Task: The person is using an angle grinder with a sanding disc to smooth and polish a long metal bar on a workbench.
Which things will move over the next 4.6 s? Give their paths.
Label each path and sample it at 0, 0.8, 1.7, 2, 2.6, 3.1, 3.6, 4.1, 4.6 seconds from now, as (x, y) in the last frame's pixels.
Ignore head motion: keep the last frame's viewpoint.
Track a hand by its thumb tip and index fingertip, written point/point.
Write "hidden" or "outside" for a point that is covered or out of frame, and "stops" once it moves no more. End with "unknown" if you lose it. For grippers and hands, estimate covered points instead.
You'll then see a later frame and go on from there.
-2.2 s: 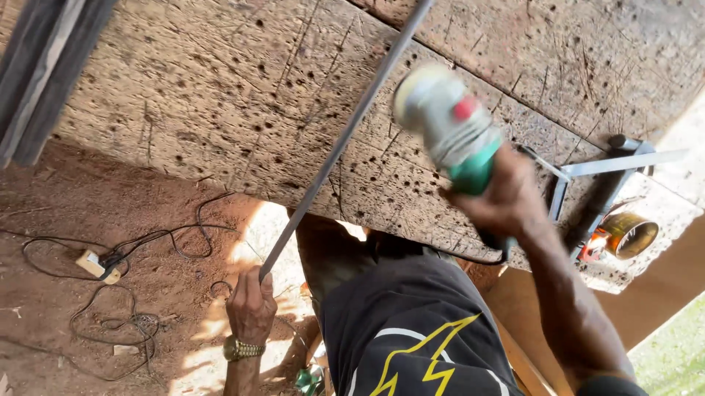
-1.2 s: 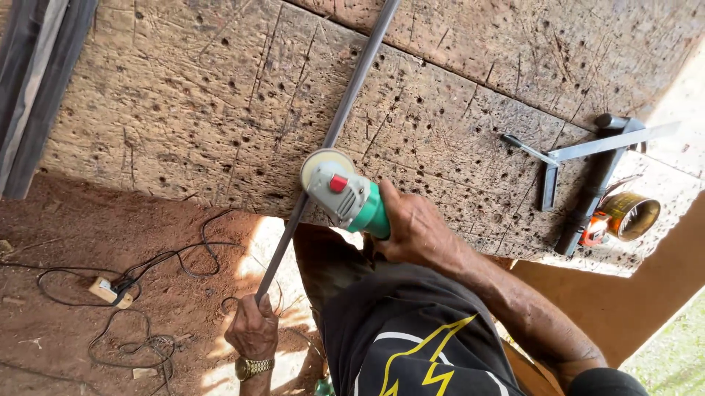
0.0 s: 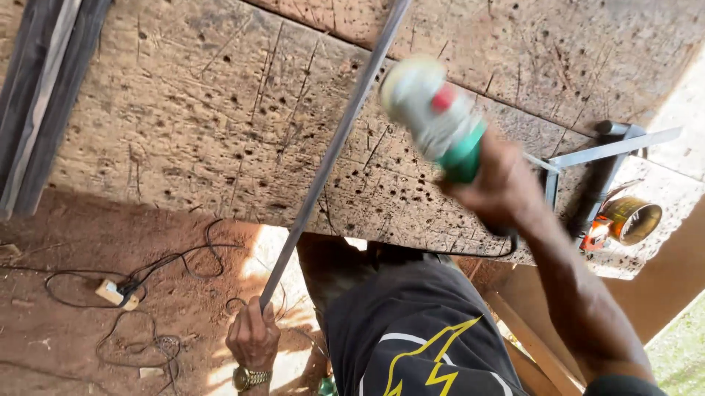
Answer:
green and grey angle grinder: (454, 143) (365, 218) (503, 54) (450, 203) (349, 285) (436, 159) (431, 212) (425, 268) (420, 283)
long dark grey bar: (336, 148) (333, 159) (339, 156) (334, 169) (331, 179) (329, 174) outside outside outside
left hand: (267, 303)/(255, 295) (275, 295)/(265, 295) (274, 298)/(260, 296) (280, 301)/(265, 296) (282, 306)/(274, 301) (284, 297)/(288, 301) (80, 222)/(92, 246) outside (9, 87)/outside
right hand: (442, 184)/(454, 128) (379, 250)/(383, 219) (462, 93)/(492, 35) (429, 230)/(437, 190) (366, 312)/(363, 274) (419, 207)/(426, 158) (404, 239)/(431, 193) (389, 286)/(425, 260) (379, 297)/(427, 272)

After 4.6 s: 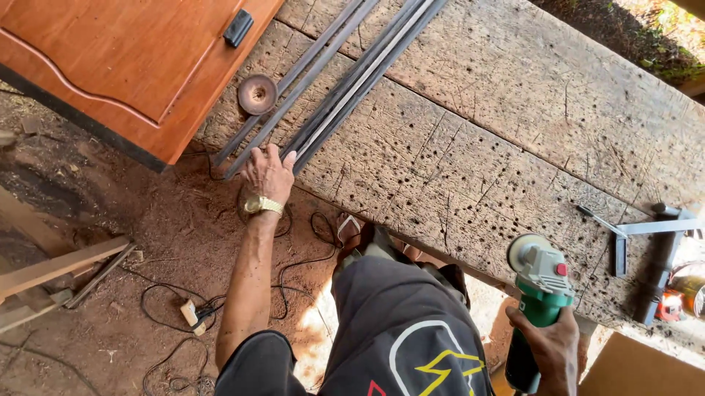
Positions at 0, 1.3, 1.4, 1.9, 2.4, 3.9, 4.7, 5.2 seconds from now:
green and grey angle grinder: (542, 301) (475, 257) (469, 259) (456, 272) (483, 231) (573, 134) (482, 225) (548, 117)
long dark grey bar: hidden (446, 181) (442, 185) (445, 190) (447, 187) (432, 193) (442, 183) (431, 195)
left hand: (291, 154)/(269, 153) (407, 277)/(397, 275) (404, 280)/(395, 285) (405, 282)/(397, 290) (401, 287)/(393, 293) (391, 298)/(383, 306) (398, 292)/(391, 297) (387, 298)/(379, 302)
right hand: (511, 311)/(543, 298) (487, 281)/(489, 252) (481, 283)/(482, 254) (471, 296)/(471, 264) (493, 254)/(495, 224) (555, 157)/(570, 128) (496, 247)/(496, 220) (540, 142)/(549, 113)

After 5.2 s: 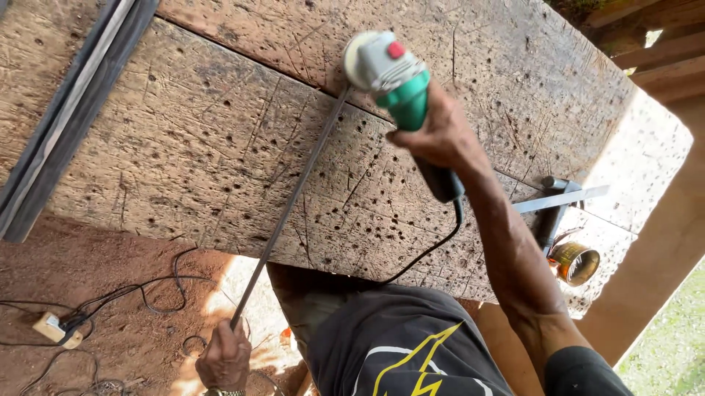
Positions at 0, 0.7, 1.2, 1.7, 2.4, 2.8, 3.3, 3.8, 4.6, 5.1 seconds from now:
green and grey angle grinder: (405, 99) (290, 306) (335, 202) (399, 95) (302, 258) (323, 226) (357, 171) (299, 272) (319, 232) (329, 223)
left hand: (239, 321)/(228, 328) (248, 312)/(239, 319) (249, 315)/(239, 319) (243, 316)/(234, 323) (241, 315)/(236, 323) (239, 315)/(233, 319) (241, 320)/(235, 328) (240, 319)/(235, 328) (238, 318)/(228, 328) (242, 322)/(235, 329)
right hand: (392, 139)/(409, 90) (319, 330)/(311, 289) (347, 230)/(346, 201) (389, 139)/(403, 87) (331, 281)/(326, 247) (343, 253)/(340, 220) (359, 206)/(363, 159) (327, 295)/(318, 257) (339, 259)/(335, 224) (347, 251)/(344, 220)

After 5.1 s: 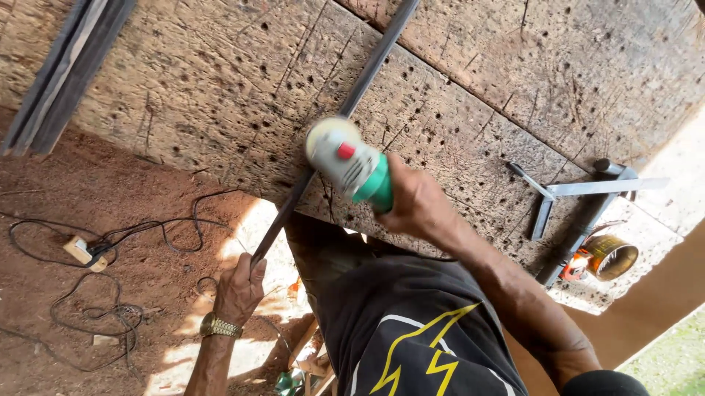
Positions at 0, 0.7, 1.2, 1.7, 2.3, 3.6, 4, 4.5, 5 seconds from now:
green and grey angle grinder: (366, 176) (326, 226) (400, 132) (353, 240) (439, 117) (440, 124) (408, 188) (354, 229) (442, 128)
long dark grey bar: (336, 130) (328, 132) (333, 136) (322, 173) (312, 187) (310, 185) (314, 178) stops
left hand: (262, 263)/(255, 269) (260, 265)/(260, 271) (259, 266)/(259, 273) (247, 302)/(246, 310) (245, 306)/(245, 307) (242, 301)/(230, 308) (243, 300)/(229, 308) stops
right hand: (379, 208)/(382, 175) (355, 255)/(354, 213) (405, 170)/(414, 130) (380, 271)/(380, 226) (435, 157)/(448, 110) (440, 161)/(454, 114) (416, 224)/(427, 177) (374, 260)/(371, 215) (433, 169)/(445, 117)

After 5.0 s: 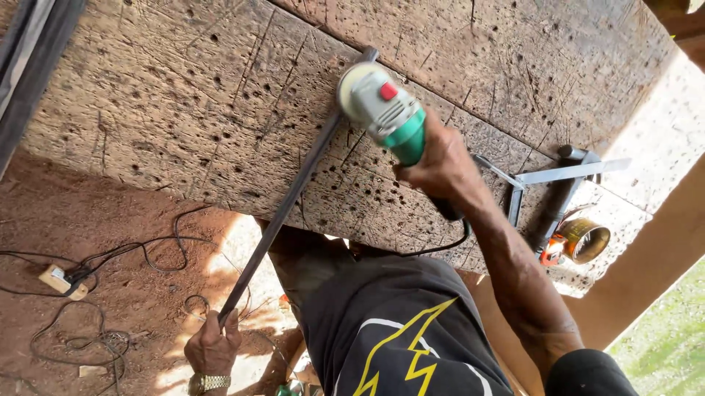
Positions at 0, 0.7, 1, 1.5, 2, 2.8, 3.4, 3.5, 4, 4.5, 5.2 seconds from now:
green and grey angle grinder: (402, 126) (300, 272) (326, 235) (396, 114) (386, 177) (383, 143) (415, 138) (363, 189) (374, 146) (461, 121) (364, 257)
long dark grey bar: (297, 187) (305, 167) (309, 167) (300, 176) (294, 176) (295, 180) (294, 174) (292, 174) (295, 181) (307, 169) (318, 155)
left hand: (231, 313)/(219, 322) (240, 307)/(229, 316) (242, 303)/(230, 312) (239, 304)/(228, 314) (238, 302)/(225, 310) (232, 303)/(220, 320) (235, 302)/(223, 314) (237, 302)/(225, 312) (235, 307)/(223, 318) (253, 302)/(247, 309) (291, 262)/(270, 243)
right hand: (398, 168)/(404, 115) (333, 295)/(324, 254) (345, 264)/(343, 224) (393, 158)/(404, 101) (392, 212)/(398, 157) (387, 180)/(397, 138) (402, 183)/(420, 132) (376, 222)/(381, 179) (375, 183)/(386, 140) (429, 162)/(460, 109) (376, 279)/(372, 237)

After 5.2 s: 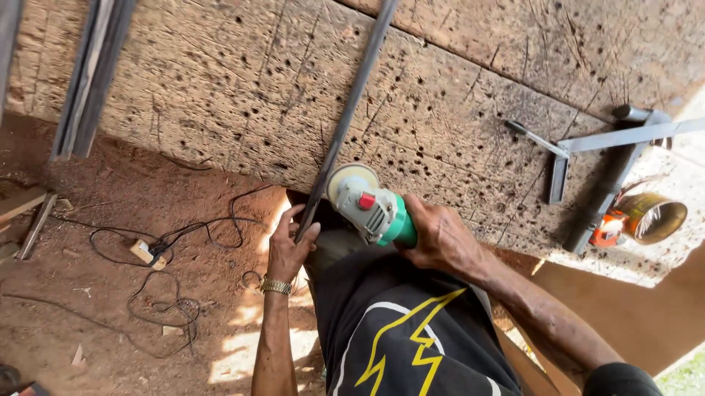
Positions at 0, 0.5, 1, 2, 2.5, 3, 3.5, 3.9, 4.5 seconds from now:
green and grey angle grinder: (386, 218) (352, 218) (405, 116) (407, 108) (379, 148) (384, 148) (398, 123) (358, 196) (458, 124)
long dark grey bar: (346, 119) (349, 113) (354, 121) (357, 110) (355, 111) (356, 108) (353, 112) (360, 110) (352, 121)
left hand: (319, 224)/(302, 207) (304, 229)/(301, 221) (300, 235)/(299, 228) (300, 232)/(291, 231) (299, 233)/(295, 232) (298, 234)/(291, 231) (295, 231)/(284, 231) (292, 231)/(282, 232) (297, 236)/(295, 240)
right hand: (398, 240)/(394, 198) (374, 245)/(368, 201) (409, 153)/(414, 108) (411, 146)/(420, 102) (397, 176)/(398, 137) (395, 182)/(403, 145) (412, 162)/(417, 117) (380, 226)/(385, 188) (441, 158)/(466, 104)

